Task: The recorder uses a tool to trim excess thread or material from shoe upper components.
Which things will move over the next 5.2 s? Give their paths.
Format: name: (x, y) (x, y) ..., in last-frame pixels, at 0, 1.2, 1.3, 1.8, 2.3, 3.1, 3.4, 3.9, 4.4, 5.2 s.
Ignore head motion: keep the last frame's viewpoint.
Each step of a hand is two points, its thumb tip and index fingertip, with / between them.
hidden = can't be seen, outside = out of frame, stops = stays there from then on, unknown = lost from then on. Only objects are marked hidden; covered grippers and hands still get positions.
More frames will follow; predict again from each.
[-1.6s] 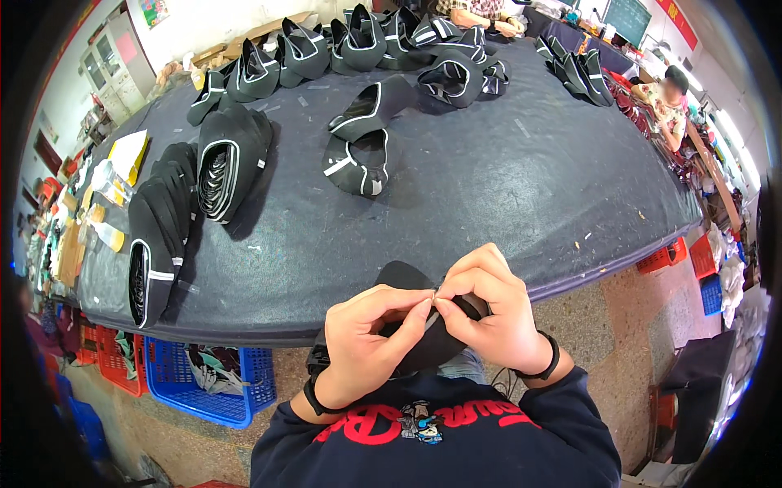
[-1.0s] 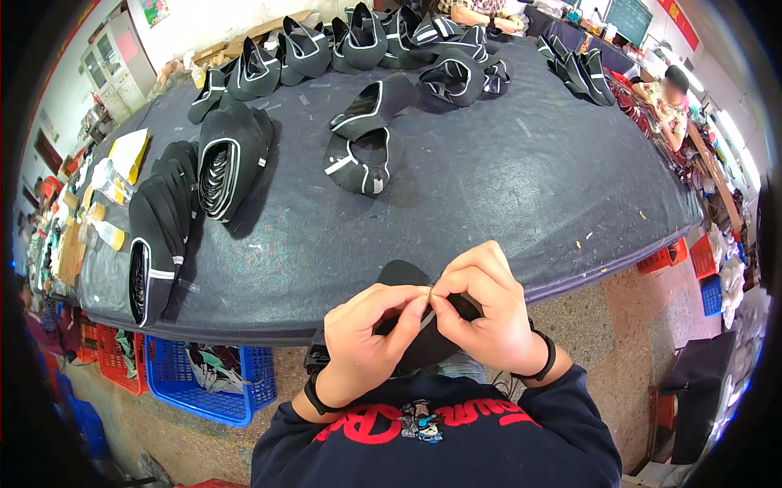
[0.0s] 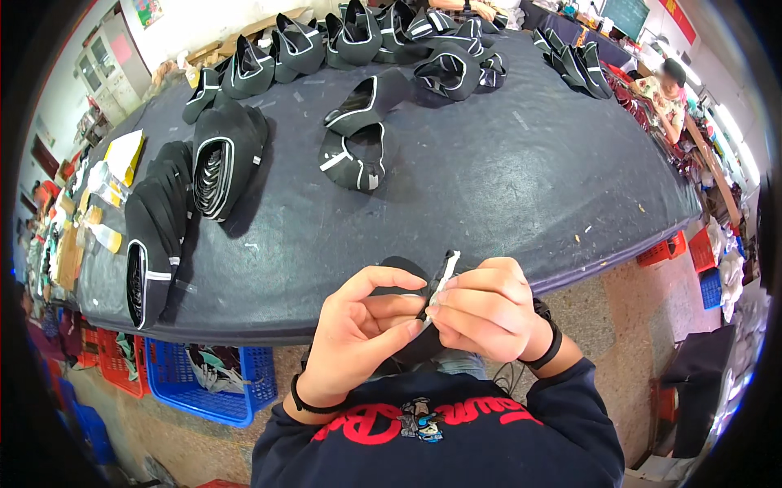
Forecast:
black shoe upper with white trim: (409, 311) (403, 312) (402, 313) (431, 320) (211, 166) (226, 155) (227, 154) (231, 164) (226, 159) (240, 157)
black shoe upper with white trim: (353, 159) (353, 159) (353, 159) (353, 159) (353, 159) (353, 159) (353, 159) (353, 159) (353, 159) (448, 225)
left hand: (416, 326)/(414, 280) (440, 386)/(416, 378) (438, 399)/(412, 387) (377, 375)/(382, 361) (208, 228)/(207, 220) (215, 212)/(208, 208) (221, 196)/(211, 196) (208, 158)/(205, 156) (223, 227)/(189, 190) (437, 247)/(433, 239)
right hand: (443, 309)/(442, 305) (451, 373)/(451, 366) (455, 385)/(451, 378) (445, 295)/(439, 275) (433, 276)/(431, 272) (426, 322)/(426, 316) (425, 320)/(425, 314) (425, 323)/(425, 317) (413, 318)/(422, 313) (457, 303)/(466, 273)

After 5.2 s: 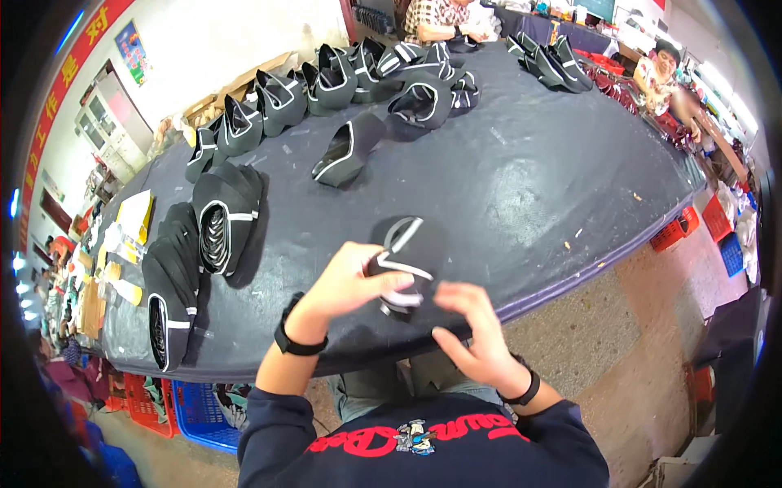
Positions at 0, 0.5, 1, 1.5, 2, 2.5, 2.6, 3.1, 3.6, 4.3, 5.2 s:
black shoe upper with white trim: (406, 262) (401, 290) (399, 299) (396, 293) (397, 299) (365, 288) (364, 283) (368, 278) (366, 294) (363, 297) (356, 318)
left hand: (407, 281)/(406, 273) (410, 347)/(413, 322) (405, 359)/(406, 332) (396, 350)/(398, 325) (397, 378)/(400, 353) (381, 310)/(392, 289) (343, 283)/(383, 283) (345, 260)/(370, 279) (350, 281)/(353, 256) (377, 297)/(362, 262) (391, 338)/(393, 328)
right hand: (436, 330)/(438, 302) (444, 324)/(434, 303) (444, 328)/(428, 312) (445, 332)/(429, 313) (442, 328)/(437, 317) (411, 327)/(411, 320) (409, 323)/(411, 318) (401, 318)/(400, 313) (415, 280)/(415, 270) (423, 303)/(408, 284) (434, 287)/(429, 282)

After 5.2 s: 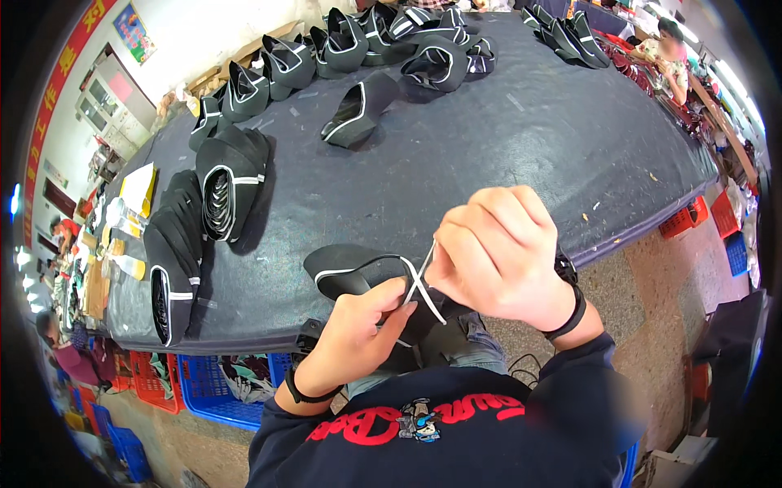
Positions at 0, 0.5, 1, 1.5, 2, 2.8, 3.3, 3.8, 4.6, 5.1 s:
black shoe upper with white trim: (373, 281) (375, 292) (377, 293) (388, 313) (390, 311) (386, 301) (380, 303) (378, 304) (386, 301) (380, 309)
left hand: (407, 305)/(409, 294) (396, 287)/(395, 306) (368, 274)/(362, 253) (393, 286)/(394, 279) (381, 275)/(381, 276) (395, 250)/(393, 258) (400, 250)/(400, 257) (400, 246)/(400, 255) (399, 248)/(400, 250) (408, 335)/(390, 321)
right hand: (458, 248)/(454, 242) (430, 251)/(427, 235) (408, 304)/(414, 286) (406, 269)/(392, 254) (411, 279)/(409, 267) (416, 305)/(411, 289) (418, 294)/(418, 288) (415, 295)/(414, 288) (428, 297)/(428, 286) (411, 304)/(407, 298)

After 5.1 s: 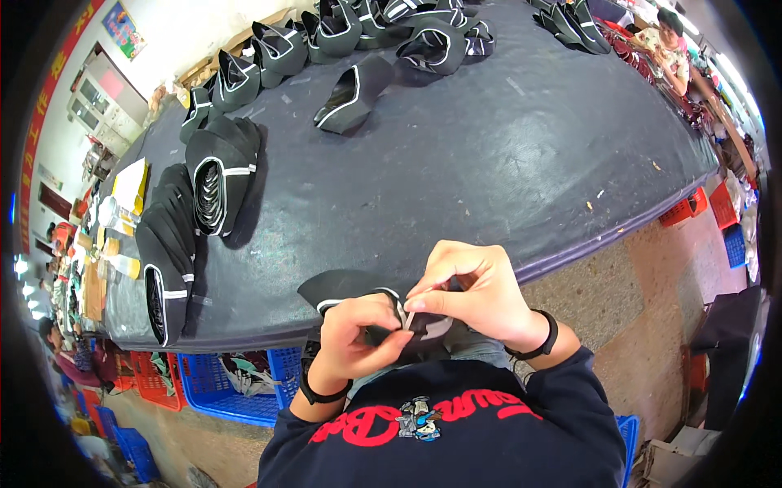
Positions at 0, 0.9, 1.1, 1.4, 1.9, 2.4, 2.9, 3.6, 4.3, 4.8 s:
black shoe upper with white trim: (379, 307) (387, 317) (390, 317) (381, 325) (381, 316) (379, 310) (384, 323) (215, 177) stops
left hand: (409, 333)/(390, 320) (385, 350)/(366, 351) (379, 357)/(360, 356) (367, 362)/(358, 353) (384, 349)/(359, 335) (393, 358)/(367, 356) (359, 419)/(336, 381) (216, 240)/(204, 232) (233, 222)/(184, 208) (328, 138)/(315, 122)
right hand: (412, 302)/(408, 295) (400, 296)/(408, 289) (402, 283)/(401, 271) (401, 314)/(396, 316) (399, 335)/(402, 334) (400, 355)/(412, 347) (407, 381)/(413, 370) (432, 276)/(424, 254) (435, 287)/(434, 275) (423, 295)/(422, 279)

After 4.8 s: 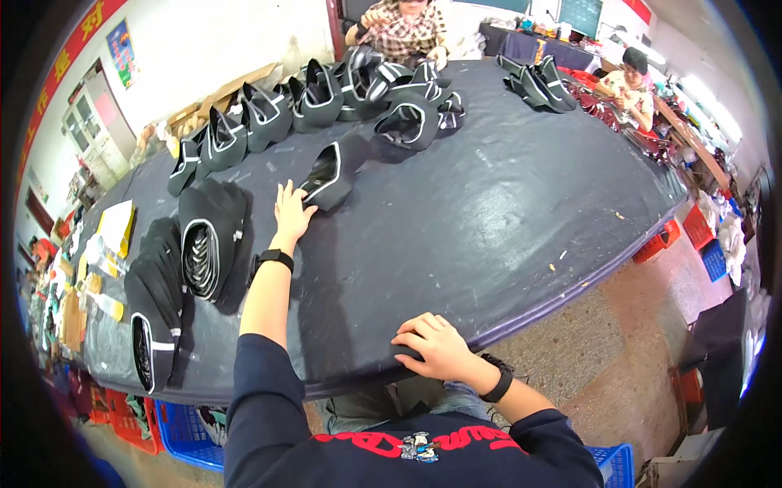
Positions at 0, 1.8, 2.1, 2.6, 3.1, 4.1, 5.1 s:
black shoe upper with white trim: (334, 173) (334, 221) (359, 243) (387, 269) (389, 281) (364, 253) (354, 270)
left hand: (314, 206)/(303, 191) (307, 211)/(339, 177) (353, 260)/(377, 216) (393, 300)/(412, 264) (400, 343)/(416, 311) (334, 244)/(368, 250) (352, 253)/(342, 285)
right hand: (403, 356)/(401, 342) (348, 224)/(367, 222) (400, 233)/(388, 209) (438, 269)/(427, 249) (444, 304)/(432, 283) (383, 318)/(377, 320) (398, 299)/(402, 293)

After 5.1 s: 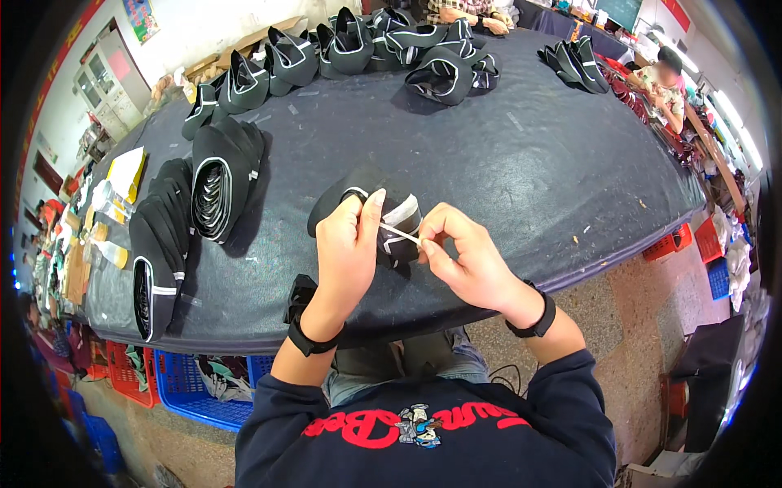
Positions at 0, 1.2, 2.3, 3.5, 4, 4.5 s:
black shoe upper with white trim: (373, 217) (386, 238) (392, 265) (388, 267) (396, 281) (394, 282)
left hand: (376, 195)/(361, 230) (371, 225)/(374, 183) (408, 266)/(417, 238) (364, 226)/(362, 212) (402, 245)/(399, 231) (372, 226)/(378, 224)
right hand: (422, 248)/(427, 241) (443, 248)/(434, 228) (446, 190)/(452, 187) (420, 240)/(420, 225) (417, 225)/(418, 219) (411, 226)/(397, 210)

